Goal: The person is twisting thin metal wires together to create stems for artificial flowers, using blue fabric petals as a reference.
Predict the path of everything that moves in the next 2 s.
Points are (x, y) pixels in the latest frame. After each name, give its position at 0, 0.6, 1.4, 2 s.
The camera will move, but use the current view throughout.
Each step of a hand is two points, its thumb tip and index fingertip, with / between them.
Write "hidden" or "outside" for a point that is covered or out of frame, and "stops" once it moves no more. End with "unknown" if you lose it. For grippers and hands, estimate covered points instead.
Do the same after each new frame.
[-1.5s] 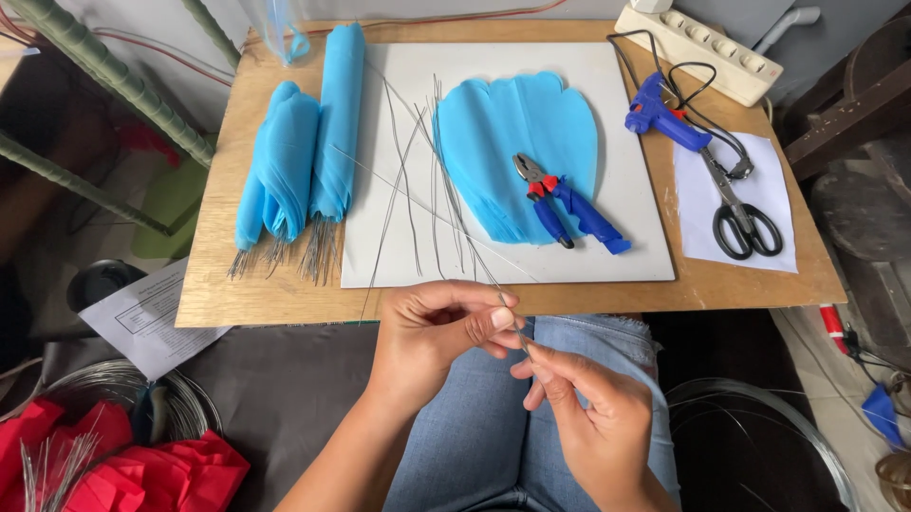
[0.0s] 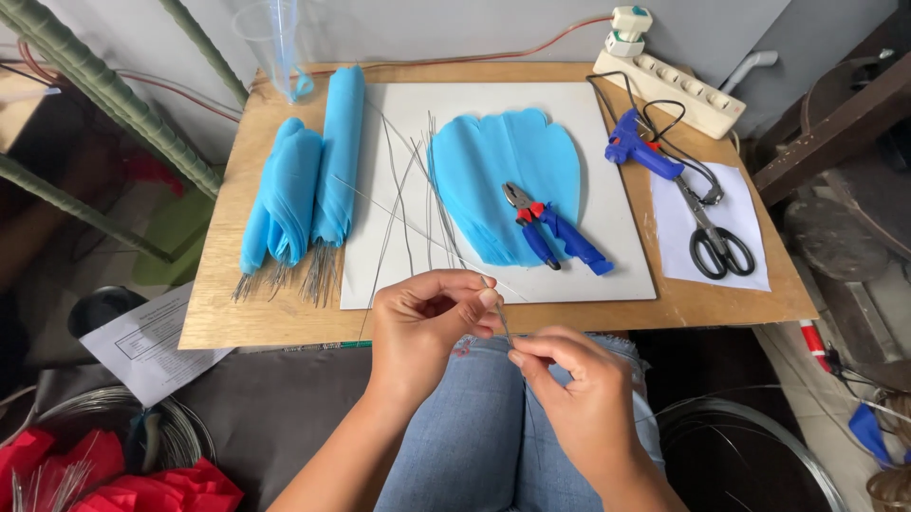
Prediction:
thin metal wire stem bundle: (507, 333) (502, 330) (488, 313) (522, 281)
left hand: (492, 297)/(492, 289) (497, 299)/(496, 293) (489, 281)/(490, 273) (520, 330)/(523, 314)
right hand: (514, 354)/(513, 349) (508, 346)/(506, 350) (493, 331)/(492, 335) (516, 287)/(519, 291)

